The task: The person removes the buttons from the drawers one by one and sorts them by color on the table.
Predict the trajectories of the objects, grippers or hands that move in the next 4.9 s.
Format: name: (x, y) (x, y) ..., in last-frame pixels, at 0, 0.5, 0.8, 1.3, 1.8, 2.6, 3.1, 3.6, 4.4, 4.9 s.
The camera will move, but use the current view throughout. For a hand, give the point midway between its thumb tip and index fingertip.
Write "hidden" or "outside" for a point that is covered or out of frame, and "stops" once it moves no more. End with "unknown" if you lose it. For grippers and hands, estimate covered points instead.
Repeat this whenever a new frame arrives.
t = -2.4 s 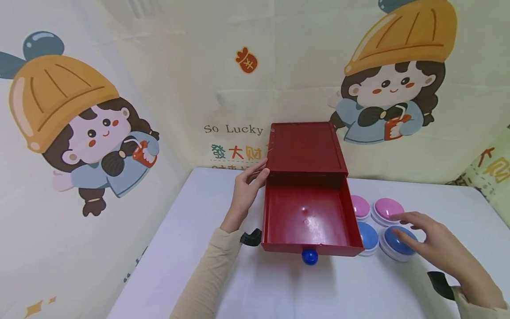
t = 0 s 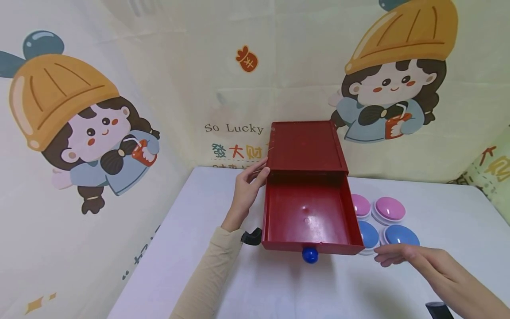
right hand: (388, 252) (372, 257) (361, 261) (343, 266) (329, 265) (320, 261) (315, 259) (302, 260) (298, 258) (297, 258)

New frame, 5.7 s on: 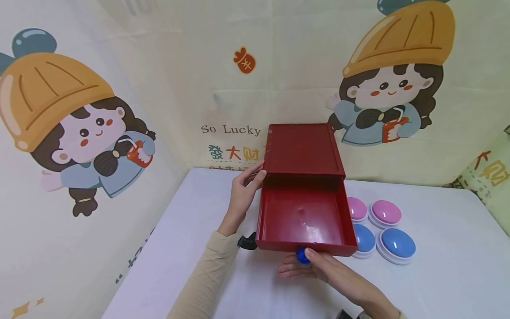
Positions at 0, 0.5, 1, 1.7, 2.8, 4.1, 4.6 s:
red drawer with blue knob: (304, 218) (305, 216) (304, 213) (304, 210) (305, 205) (304, 199) (303, 197)
right hand: (293, 256) (293, 253) (293, 246) (294, 241) (295, 229) (291, 215) (292, 212)

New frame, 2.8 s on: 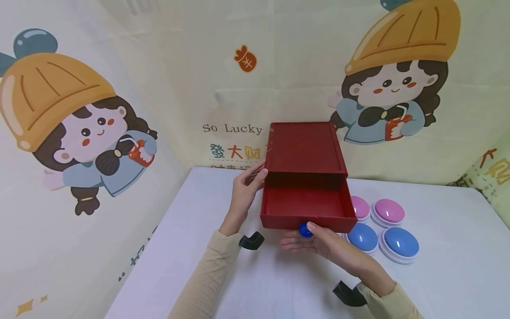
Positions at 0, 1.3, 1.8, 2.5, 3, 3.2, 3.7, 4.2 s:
red drawer with blue knob: (307, 205) (305, 198) (305, 196) (305, 195) (306, 194) stops
right hand: (296, 228) (293, 214) (293, 211) (294, 206) (294, 203) (294, 201) (294, 199) (294, 196)

